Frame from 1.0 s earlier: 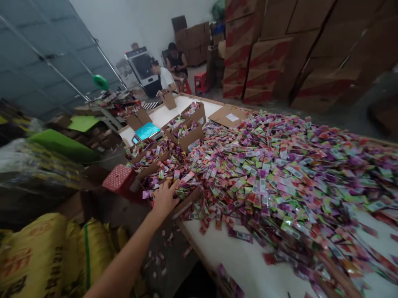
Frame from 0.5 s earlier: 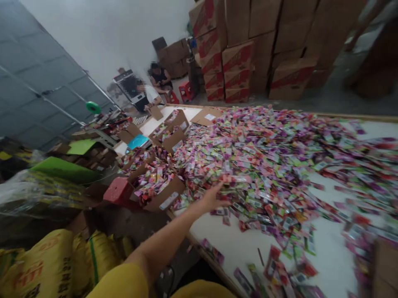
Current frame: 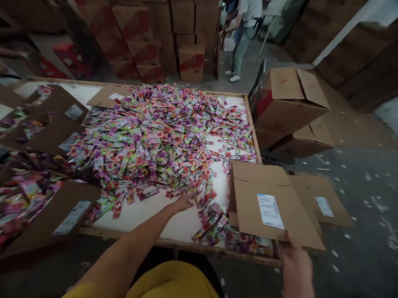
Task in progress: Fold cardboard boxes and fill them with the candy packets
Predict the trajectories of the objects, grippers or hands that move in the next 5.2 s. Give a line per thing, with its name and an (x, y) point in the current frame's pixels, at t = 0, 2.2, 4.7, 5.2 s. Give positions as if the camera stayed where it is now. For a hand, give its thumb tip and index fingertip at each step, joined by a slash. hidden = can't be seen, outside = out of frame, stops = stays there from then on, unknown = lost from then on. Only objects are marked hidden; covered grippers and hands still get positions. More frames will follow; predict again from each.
small labeled cardboard box: (271, 205) (137, 220) hidden (137, 198)
left hand: (197, 207)/(197, 202) (115, 215)/(123, 211) unknown
right hand: (286, 226)/(291, 228) (156, 211)/(161, 207) unknown

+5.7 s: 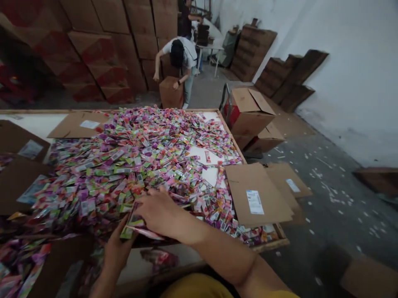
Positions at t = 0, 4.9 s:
small labeled cardboard box: (146, 228) (71, 289)
small labeled cardboard box: (256, 195) (263, 199)
left hand: (133, 229)/(130, 218) (214, 182)/(211, 179)
right hand: (141, 214)/(137, 214) (293, 219)/(296, 217)

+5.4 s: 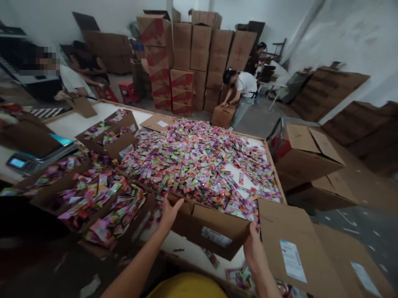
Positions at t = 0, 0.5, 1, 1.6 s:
small labeled cardboard box: (250, 241) (194, 229) (188, 229) (193, 235)

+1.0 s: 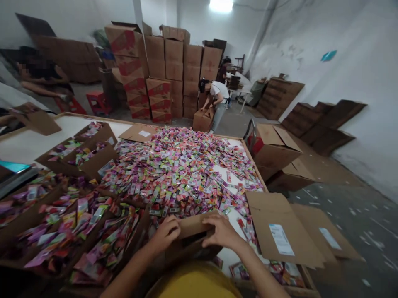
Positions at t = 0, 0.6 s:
right hand: (203, 251)/(203, 222) (201, 249)/(210, 252)

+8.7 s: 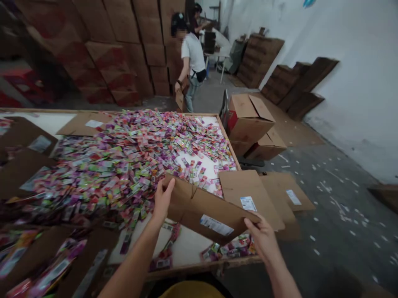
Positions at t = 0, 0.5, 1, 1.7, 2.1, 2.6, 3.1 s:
small labeled cardboard box: (208, 213) (173, 231) (155, 263) (159, 257) (157, 250) (163, 250) (166, 252)
left hand: (171, 181)/(168, 177) (146, 235)/(145, 211) (133, 251)/(139, 240) (147, 281)/(141, 262) (142, 290)/(136, 270) (144, 278)/(139, 265) (147, 267)/(152, 245)
right hand: (246, 219)/(246, 212) (202, 220)/(203, 211) (182, 271)/(184, 235) (162, 284)/(161, 274) (165, 250)/(166, 248) (156, 266)/(154, 265) (159, 265)/(156, 266)

